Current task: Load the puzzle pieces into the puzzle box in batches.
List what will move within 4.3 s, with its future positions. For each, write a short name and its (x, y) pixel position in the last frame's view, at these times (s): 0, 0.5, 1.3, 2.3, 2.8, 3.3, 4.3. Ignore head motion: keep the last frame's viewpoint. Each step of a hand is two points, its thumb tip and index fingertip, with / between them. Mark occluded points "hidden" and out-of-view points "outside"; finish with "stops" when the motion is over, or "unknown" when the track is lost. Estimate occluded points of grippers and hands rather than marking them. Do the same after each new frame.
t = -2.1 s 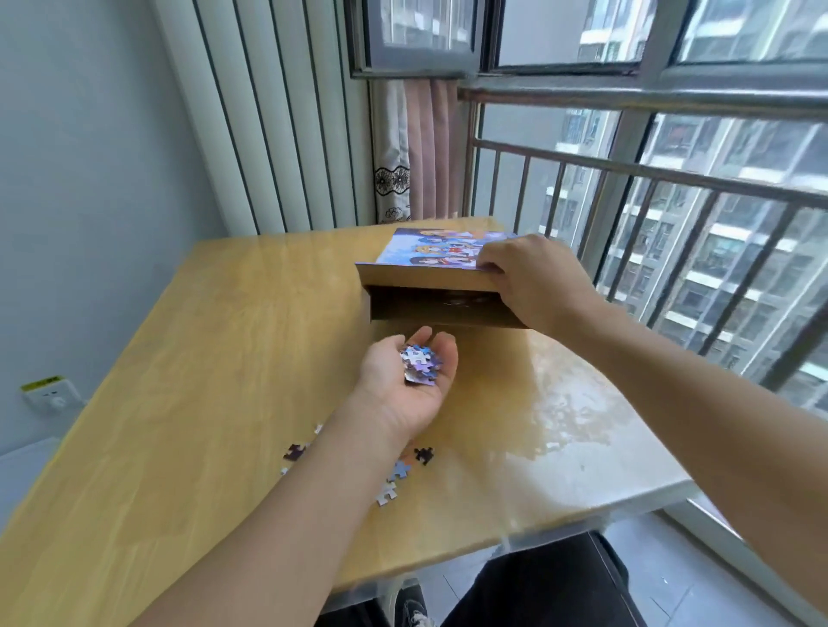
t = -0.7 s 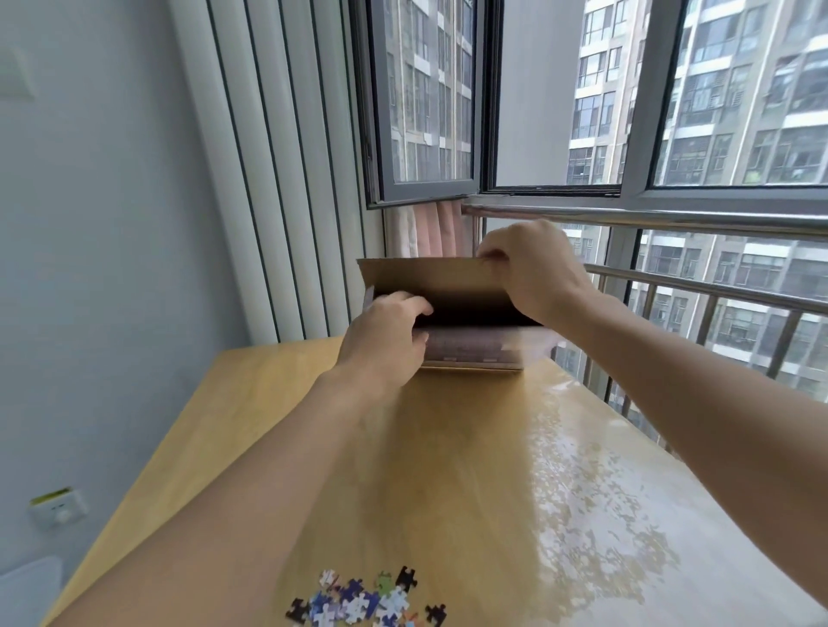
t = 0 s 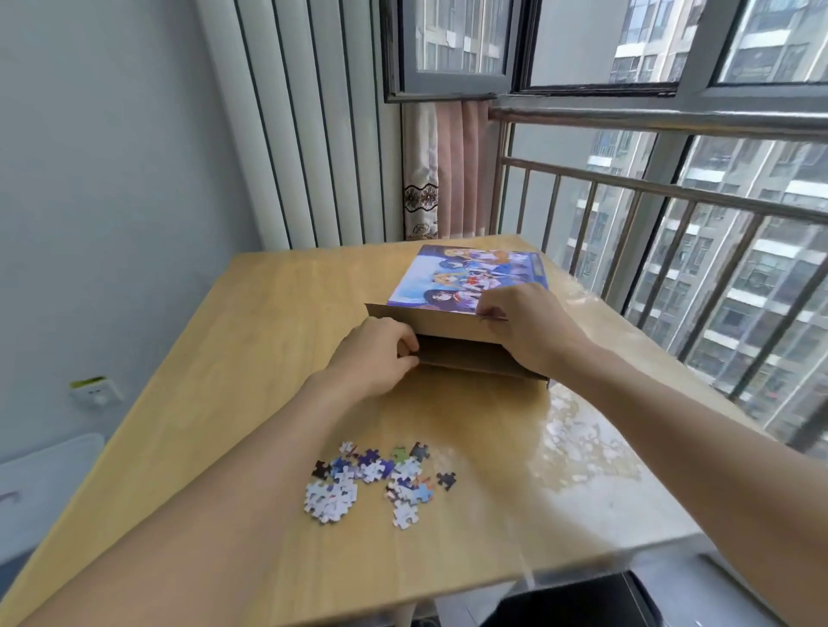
purple jigsaw puzzle box: (466, 304) (459, 333) stops
pile of loose puzzle pieces: (373, 481) (373, 481) (394, 484) (405, 486) (393, 496) (404, 481) (401, 479)
left hand: (416, 358)/(415, 351) (388, 474)/(358, 413) (399, 509)/(368, 429) (437, 527)/(414, 437) (398, 544)/(371, 451) (386, 506)/(385, 481) (367, 473)/(370, 446)
right hand: (493, 316)/(481, 321) (420, 524)/(438, 459) (443, 501)/(432, 457) (450, 497)/(439, 471) (410, 484)/(408, 454) (398, 537)/(387, 448) (396, 493)/(389, 458)

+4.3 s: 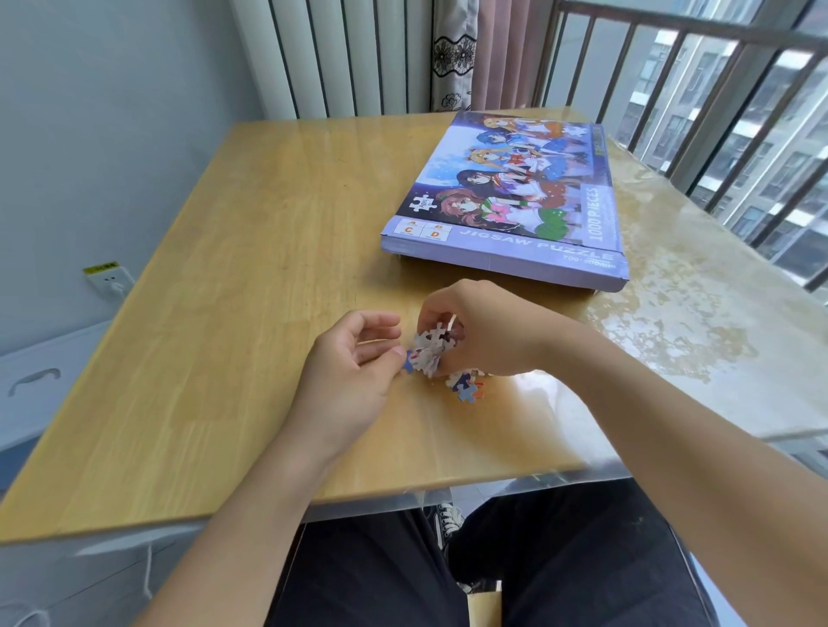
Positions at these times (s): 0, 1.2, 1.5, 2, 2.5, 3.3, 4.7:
purple jigsaw puzzle box: (512, 195) (512, 195) (522, 192) (597, 101) (593, 39) (512, 190) (505, 202)
pile of loose puzzle pieces: (437, 357) (445, 372) (445, 372) (445, 372) (445, 372) (445, 372) (470, 369)
small bunch of puzzle pieces: hidden (448, 312) (474, 291) (570, 141) (542, 96) hidden hidden
left hand: (398, 349)/(402, 321) (409, 299)/(406, 276) (399, 261)/(423, 220) (476, 56)/(470, 78) outside/(470, 12) (393, 242)/(413, 224) (439, 361)/(454, 327)
right hand: (430, 371)/(422, 336) (438, 325)/(434, 307) (464, 298)/(459, 284) (565, 129)/(557, 134) (562, 87)/(550, 70) (474, 340)/(460, 321) (467, 410)/(452, 346)

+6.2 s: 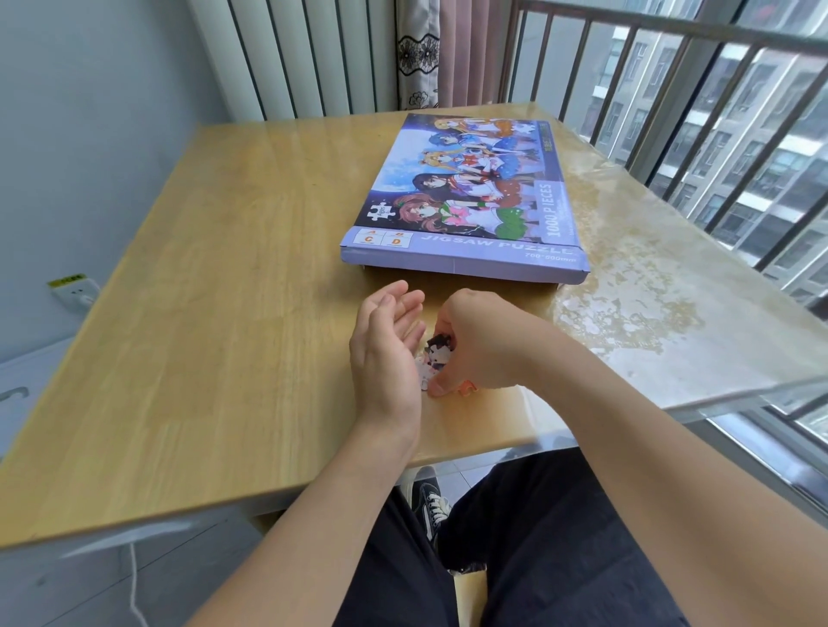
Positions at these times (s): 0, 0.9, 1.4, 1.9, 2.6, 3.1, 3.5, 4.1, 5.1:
purple jigsaw puzzle box: (467, 194) (467, 194) (467, 194) (478, 187) (533, 91) (504, 146) (481, 189) (478, 198) (478, 198)
pile of loose puzzle pieces: (437, 362) (432, 364) (448, 349) (458, 288) (487, 128) (493, 163) hidden hidden hidden
small bunch of white and red puzzle pieces: hidden hidden hidden (442, 358) (442, 358) (442, 358) (440, 352) (438, 357) (417, 331)
left hand: (385, 302)/(411, 286) (376, 301)/(403, 284) (374, 275)/(388, 260) (358, 207)/(373, 202) (387, 50)/(406, 58) (371, 119)/(387, 119) (376, 235)/(378, 220) (436, 380)/(423, 355) (416, 333)/(421, 338)
right hand: (430, 391)/(446, 350) (424, 392)/(424, 351) (434, 366)/(430, 342) (445, 289)/(446, 286) (498, 107)/(499, 103) (468, 338)/(447, 289) (449, 384)/(446, 338) (459, 362)/(450, 337) (464, 361)/(452, 351)

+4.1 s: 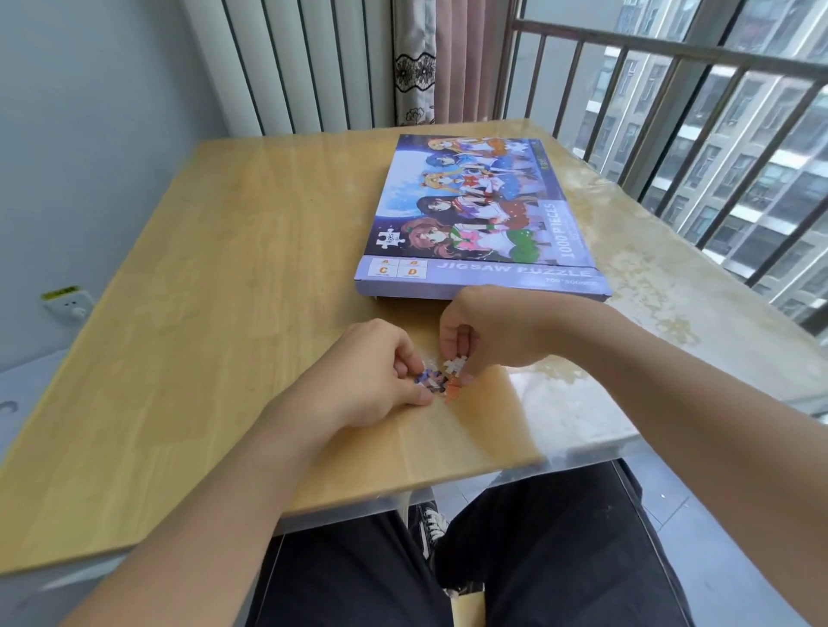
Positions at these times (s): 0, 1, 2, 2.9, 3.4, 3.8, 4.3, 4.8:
small bunch of white and red puzzle pieces: (436, 379) (415, 352) (388, 351) (366, 358) (364, 359) (360, 356) (358, 363) (356, 366)
left hand: (434, 401)/(421, 375) (414, 354)/(419, 358) (387, 328)/(407, 342) (353, 331)/(383, 342) (352, 331)/(380, 341) (363, 356)/(375, 349) (361, 365)/(371, 348) (357, 367)/(367, 350)
right hand: (457, 383)/(448, 357) (462, 382)/(450, 371) (463, 386)/(454, 372) (432, 391)/(430, 364) (430, 362)/(457, 365) (425, 358)/(421, 346) (437, 386)/(428, 387) (422, 385)/(405, 374)

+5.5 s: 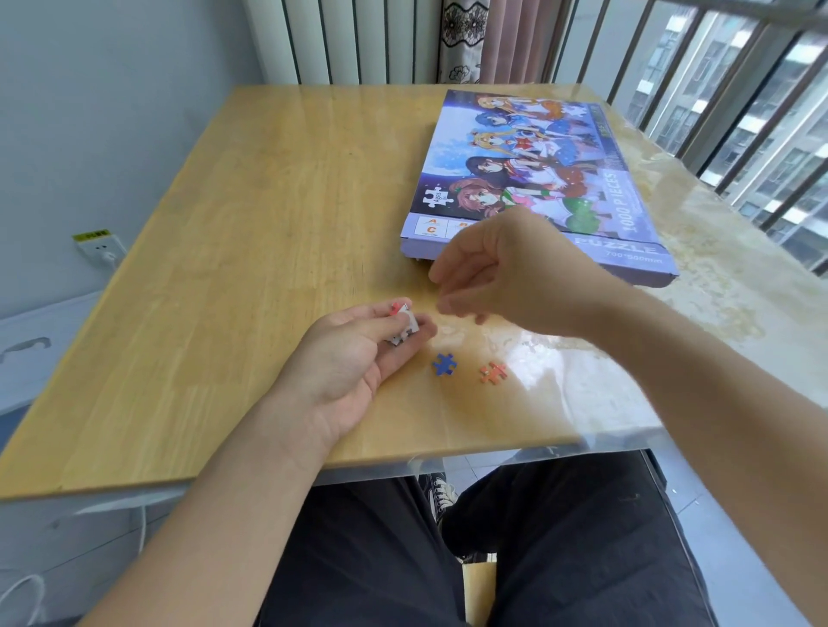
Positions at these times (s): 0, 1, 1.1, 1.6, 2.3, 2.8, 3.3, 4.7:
purple jigsaw puzzle box: (530, 182) (530, 182) (530, 182) (530, 182) (530, 182) (530, 182) (530, 182) outside
small bunch of white and red puzzle pieces: (404, 324) (406, 335) (407, 336) (382, 331) (399, 335) (438, 304) (478, 293) hidden
orange puzzle piece: (493, 374) (501, 381) (490, 383) (383, 308) (403, 308) (442, 283) (486, 284) hidden
blue puzzle piece: (444, 365) (444, 365) (444, 365) (444, 365) (425, 329) hidden hidden hidden
left hand: (406, 317)/(412, 313) (403, 324)/(420, 318) (404, 322)/(421, 318) (381, 329)/(392, 315) (404, 317)/(414, 312) (442, 268)/(465, 276) (479, 294)/(504, 272) outside
right hand: (443, 311)/(440, 288) (501, 394)/(498, 381) (498, 390)/(496, 375) (456, 382)/(437, 354) (439, 343)/(447, 321) (462, 299)/(458, 286) (518, 284)/(460, 274) outside

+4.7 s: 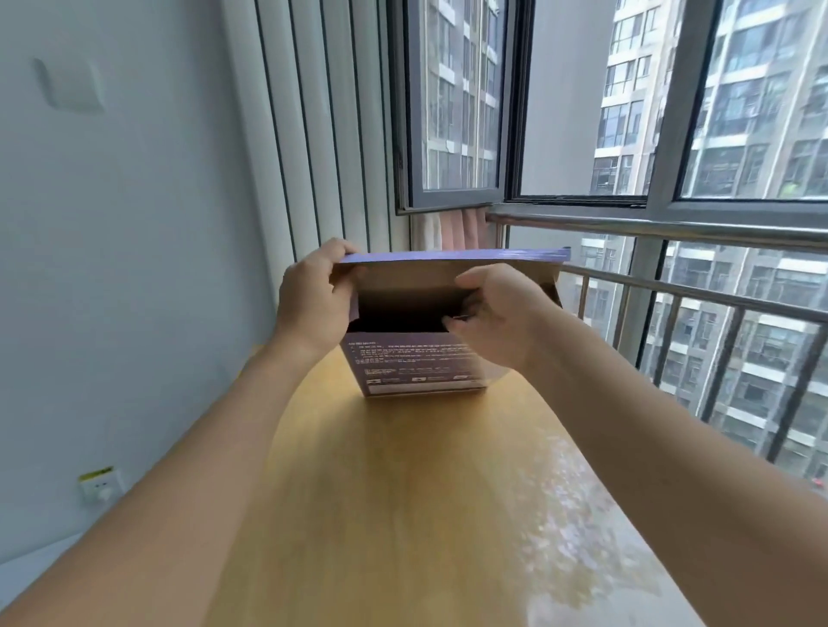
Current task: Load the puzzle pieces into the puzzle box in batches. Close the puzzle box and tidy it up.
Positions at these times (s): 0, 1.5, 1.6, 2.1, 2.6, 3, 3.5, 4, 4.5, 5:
purple jigsaw puzzle box: (440, 323) (417, 311) (420, 309) (420, 314) (419, 317) (418, 321) (414, 320) stops
left hand: (352, 268)/(362, 264) (315, 196)/(324, 183) (314, 173)/(322, 190) (318, 218)/(321, 200) (354, 203)/(333, 199) (335, 190)/(332, 200) (336, 197)/(329, 203) (338, 192)/(334, 198) (340, 194)/(334, 198) (343, 210)/(339, 212)
right hand: (454, 287)/(451, 285) (514, 173)/(504, 166) (522, 163)/(509, 177) (506, 204)/(492, 187) (504, 186)/(502, 200) (503, 197)/(497, 202) (494, 203)/(493, 202) (502, 189)/(503, 191) (503, 207)/(503, 194) (450, 216)/(438, 202)

